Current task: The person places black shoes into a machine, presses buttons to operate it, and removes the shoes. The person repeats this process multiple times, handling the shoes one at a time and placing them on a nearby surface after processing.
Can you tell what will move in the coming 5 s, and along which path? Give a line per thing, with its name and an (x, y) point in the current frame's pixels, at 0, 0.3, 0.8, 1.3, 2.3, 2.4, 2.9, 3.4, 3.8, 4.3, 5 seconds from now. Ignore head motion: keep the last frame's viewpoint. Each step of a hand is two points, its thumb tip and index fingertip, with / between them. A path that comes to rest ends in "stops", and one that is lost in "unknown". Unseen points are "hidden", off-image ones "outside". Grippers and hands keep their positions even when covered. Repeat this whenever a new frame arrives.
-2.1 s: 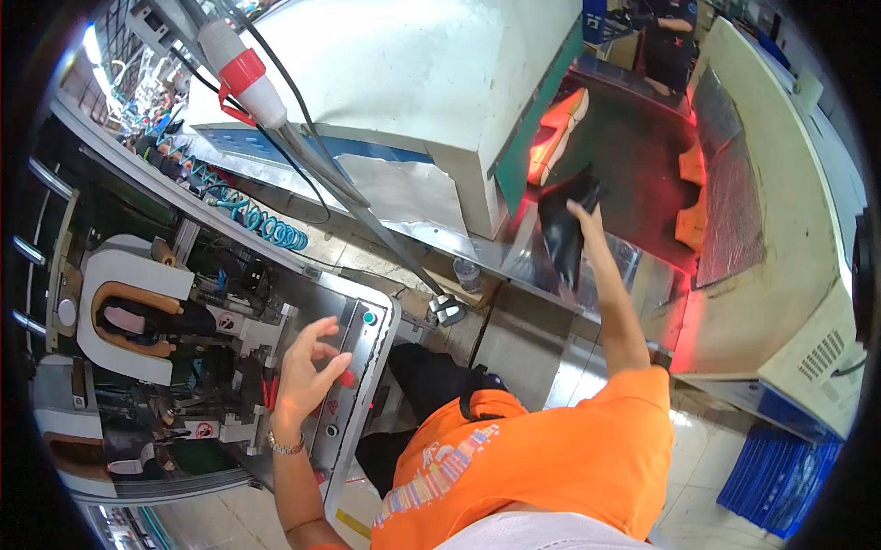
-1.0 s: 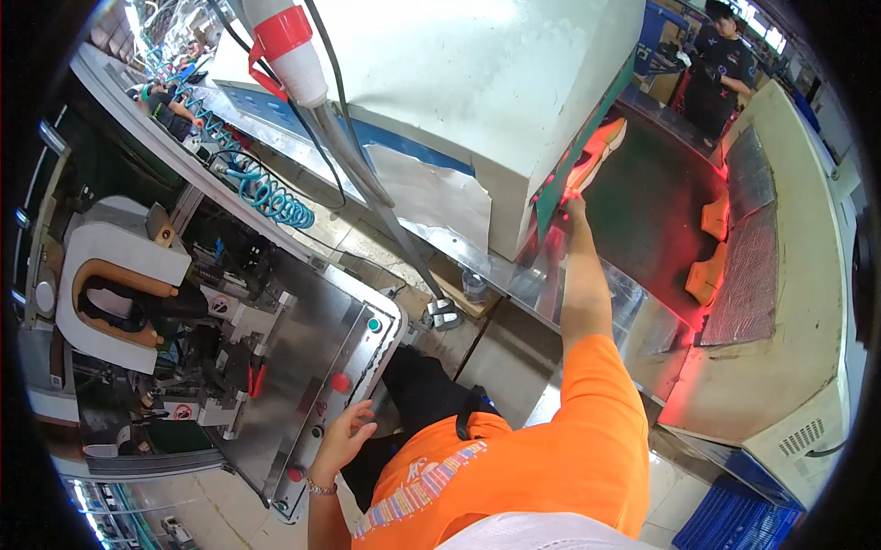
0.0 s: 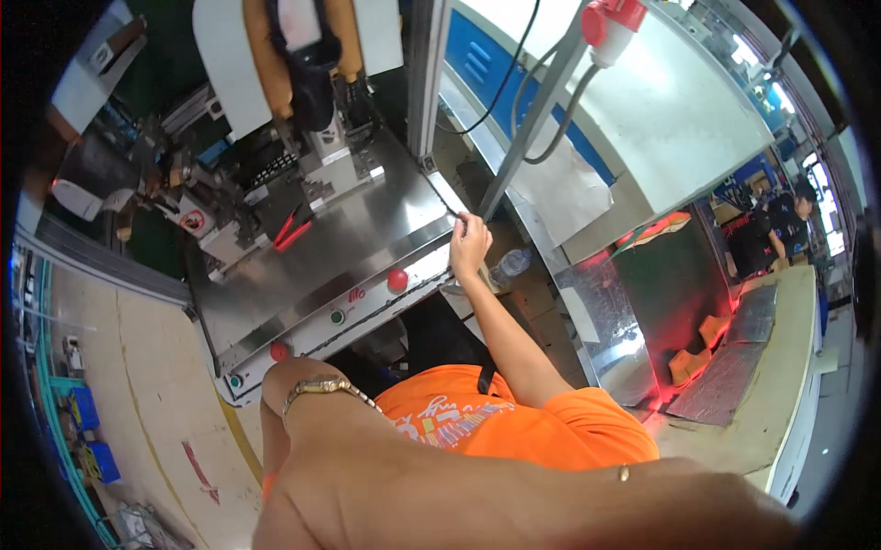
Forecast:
black leather shoe upper: hidden hidden hidden hidden (686, 281) (686, 281) (686, 281) (689, 293) (426, 288) (246, 290) (111, 214)
right hand: (459, 222)/(462, 215) (463, 223)/(467, 215) (463, 222)/(467, 214) (457, 224)/(461, 216) (637, 332)/(644, 329) (645, 316)/(650, 312) (674, 276)/(669, 272) (730, 303)/(708, 277) (570, 363)/(490, 359) (279, 249)/(272, 250) (125, 146)/(122, 146)

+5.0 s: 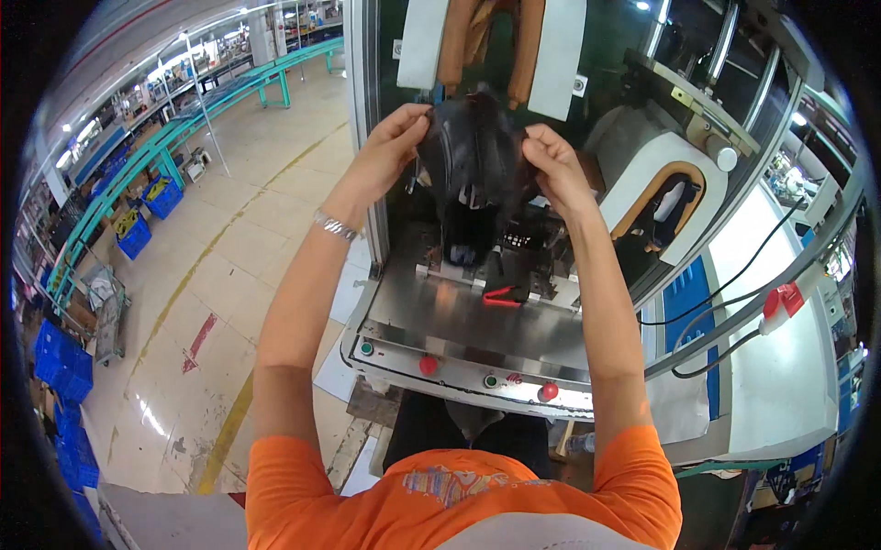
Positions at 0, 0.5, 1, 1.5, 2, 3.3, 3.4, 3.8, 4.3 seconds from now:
black leather shoe upper: (471, 168) (471, 156) (475, 158) (470, 157) (477, 140) stops
black leather shoe upper: (658, 220) (658, 220) (658, 220) (658, 220) (658, 220) (658, 220) (658, 220) (658, 220) (658, 247)
left hand: (427, 121)/(438, 115) (431, 108)/(438, 109) (438, 121)/(436, 115) (443, 163)/(452, 147) (450, 203)/(468, 172) (403, 260)/(407, 234) (378, 283)/(374, 257) (360, 352)/(336, 341) (449, 333)/(440, 304)
right hand: (521, 146)/(517, 142) (506, 116)/(502, 115) (512, 124)/(507, 125) (480, 218)/(471, 219) (478, 209)/(467, 210) (482, 224)/(481, 225) (486, 232)/(483, 230) (656, 303)/(664, 295) (711, 267)/(717, 252)

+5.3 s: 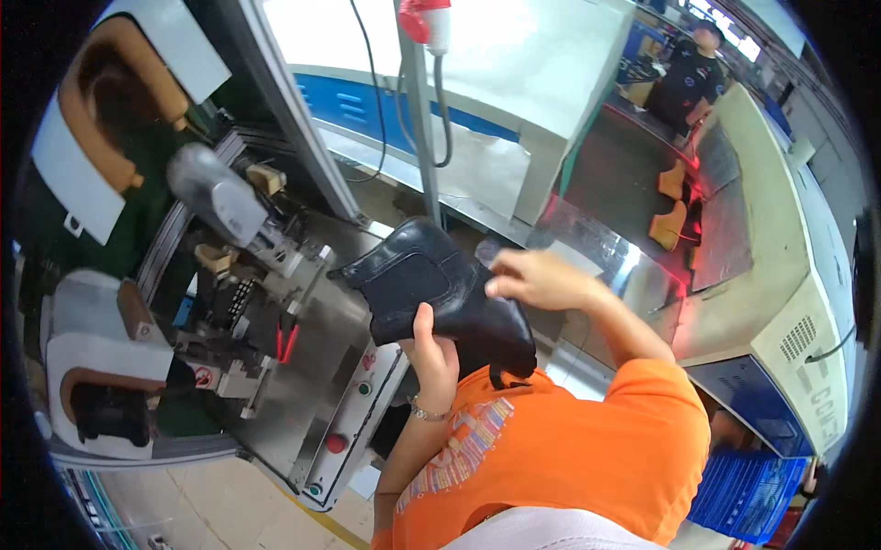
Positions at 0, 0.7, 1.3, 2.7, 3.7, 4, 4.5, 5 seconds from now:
black leather shoe upper: (438, 291) (617, 165) (605, 130) stops
left hand: (428, 304)/(419, 286) (429, 337)/(435, 332) (397, 346)/(383, 331) (405, 336)/(388, 329) stops
right hand: (485, 292)/(494, 275) (630, 156)/(632, 161) (483, 262)/(478, 259) (429, 246)/(429, 249) stops

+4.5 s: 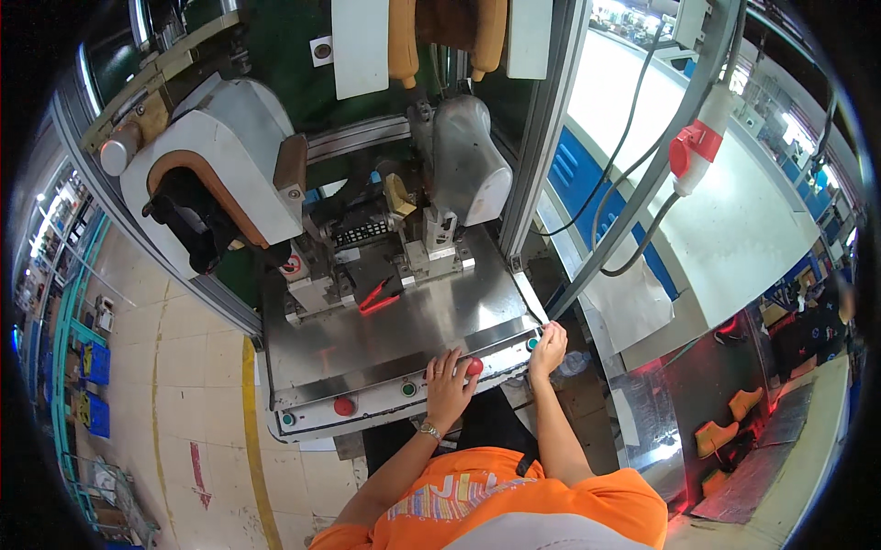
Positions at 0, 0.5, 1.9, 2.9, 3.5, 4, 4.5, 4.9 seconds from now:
black leather shoe upper: (193, 217) (193, 217) (193, 217) (193, 217) (193, 217) (193, 217) (233, 196) (242, 183)
left hand: (476, 376)/(469, 361) (477, 376)/(469, 360) (481, 373)/(472, 355) (454, 366)/(452, 356) (163, 244)/(161, 233) (153, 226)/(144, 214) (234, 265)/(228, 243) (237, 271)/(229, 247)
right hand: (551, 327)/(544, 328) (551, 326)/(544, 328) (555, 319)/(553, 318) (556, 320)/(551, 319) (558, 320)/(554, 318) (464, 311)/(460, 310) (305, 226)/(301, 238) (299, 236)/(298, 242)

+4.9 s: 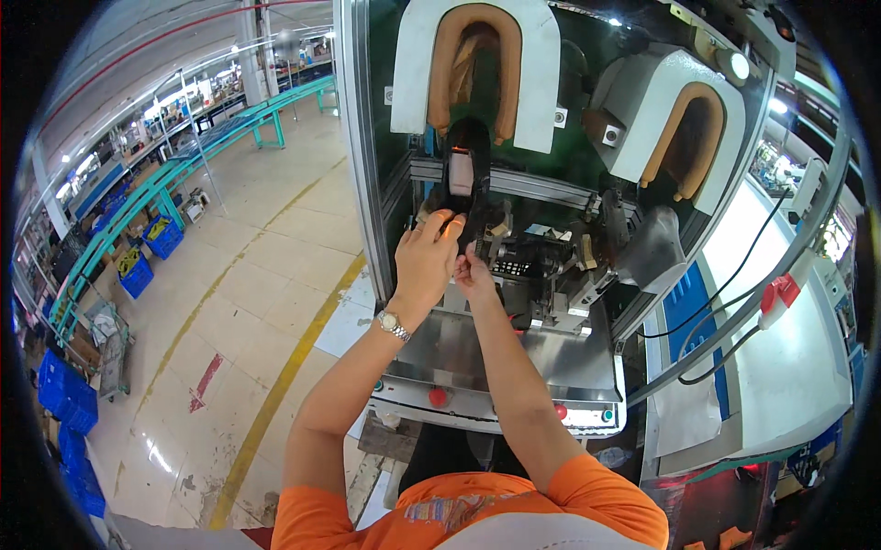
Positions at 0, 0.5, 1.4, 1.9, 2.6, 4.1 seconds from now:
left hand: (452, 239)/(458, 218) (449, 243)/(453, 221) (362, 379)/(350, 364) (359, 379)/(350, 367) (359, 377)/(354, 369) (359, 376)/(358, 370)
right hand: (471, 243)/(467, 247) (479, 257)/(476, 257) (536, 369)/(537, 365) (535, 372)/(536, 369) stops

